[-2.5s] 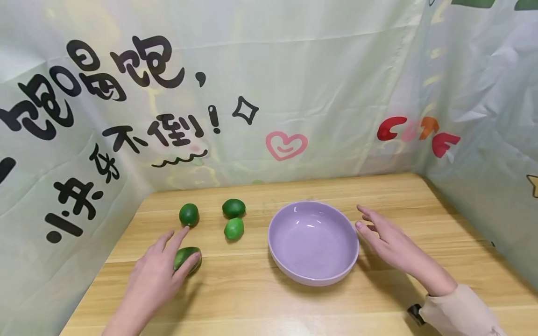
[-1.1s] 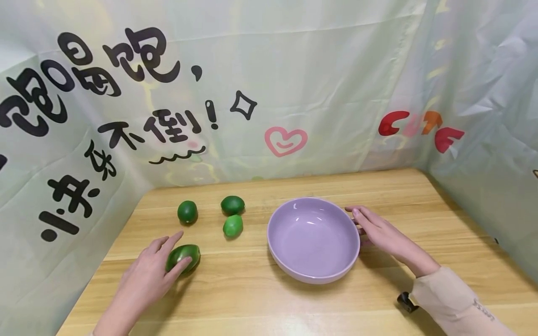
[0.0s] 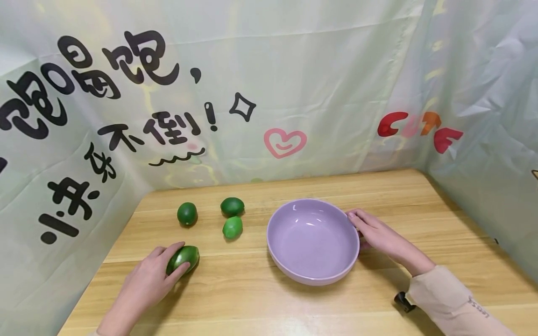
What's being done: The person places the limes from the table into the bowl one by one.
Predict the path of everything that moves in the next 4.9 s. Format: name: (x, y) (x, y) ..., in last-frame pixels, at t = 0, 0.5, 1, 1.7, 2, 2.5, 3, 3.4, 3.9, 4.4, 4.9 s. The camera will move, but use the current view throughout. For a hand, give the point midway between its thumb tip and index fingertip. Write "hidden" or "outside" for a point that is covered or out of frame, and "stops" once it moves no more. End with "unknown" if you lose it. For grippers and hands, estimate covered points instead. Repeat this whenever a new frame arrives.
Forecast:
large glossy green lime: (182, 259) (183, 259) (184, 259) (187, 249) (192, 240) (209, 230) (228, 224) (239, 222) (256, 221) (269, 222) (281, 224)
left hand: (190, 255) (191, 257) (192, 256) (196, 246) (199, 237) (216, 227) (235, 222) (248, 219) (265, 219) (279, 220) (291, 224)

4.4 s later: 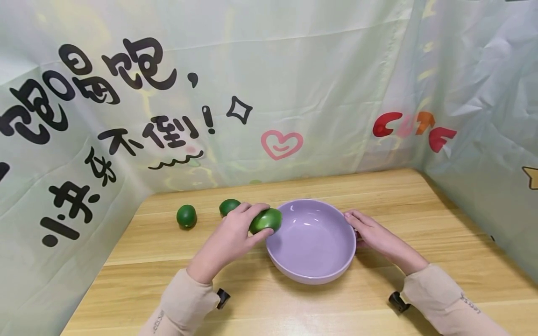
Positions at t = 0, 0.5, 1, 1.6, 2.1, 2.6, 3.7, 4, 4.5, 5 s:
large glossy green lime: (266, 222) (277, 224) (288, 227) (296, 235) (300, 246) (299, 248) (296, 245) stops
left hand: (276, 220) (287, 223) (299, 227) (307, 237) (310, 247) (309, 251) (295, 236) (286, 225) (264, 205) (236, 196)

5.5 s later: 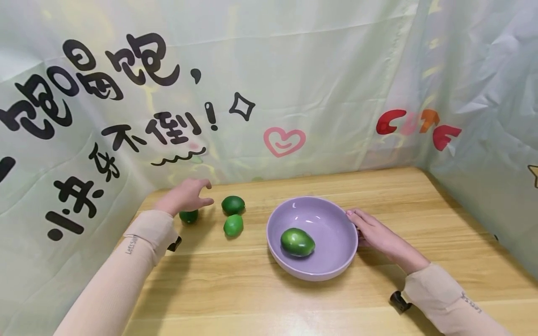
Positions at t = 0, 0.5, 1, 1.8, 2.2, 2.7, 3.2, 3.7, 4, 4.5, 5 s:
dark green lime: (189, 215) (189, 215) (190, 212) (190, 212) (189, 212) (190, 212) (189, 211) (191, 210) (194, 210) (198, 210) (202, 206)
left hand: (215, 196) (203, 201) (199, 210) (199, 211) (197, 211) (198, 211) (197, 211) (198, 211) (200, 211) (203, 209) (209, 207)

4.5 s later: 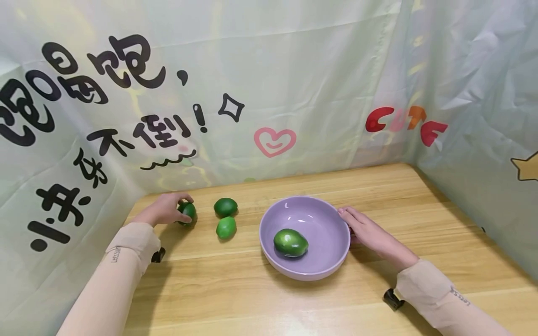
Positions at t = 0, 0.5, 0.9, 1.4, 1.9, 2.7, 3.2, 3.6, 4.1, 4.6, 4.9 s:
dark green lime: (187, 214) (190, 210) (194, 206) (202, 202) (212, 200) (231, 198) (243, 199) (254, 202) (265, 203) (274, 206) (281, 208)
left hand: (195, 212) (201, 210) (204, 207) (212, 203) (221, 201) (241, 200) (255, 202) (265, 205) (275, 207) (285, 211) (292, 214)

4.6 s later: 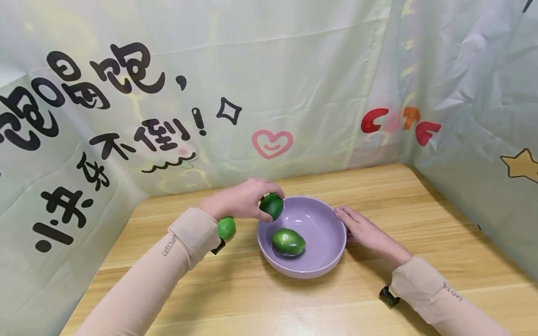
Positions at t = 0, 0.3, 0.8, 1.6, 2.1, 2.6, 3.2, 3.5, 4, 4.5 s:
dark green lime: (271, 206) (278, 208) (282, 214) (284, 223) (285, 225) stops
left hand: (282, 211) (288, 214) (293, 220) (291, 230) (289, 232) (287, 228) (272, 218) (260, 214) (247, 219) (237, 226)

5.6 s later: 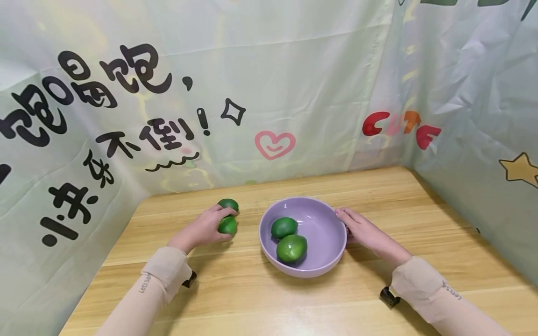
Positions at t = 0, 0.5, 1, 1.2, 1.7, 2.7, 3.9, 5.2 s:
small bright green lime: (228, 226) (229, 227) (229, 227) (229, 227) (227, 222) (238, 201) (271, 192) (306, 204)
left hand: (238, 227) (241, 230) (240, 230) (240, 230) (238, 226) (248, 206) (281, 199) (314, 211)

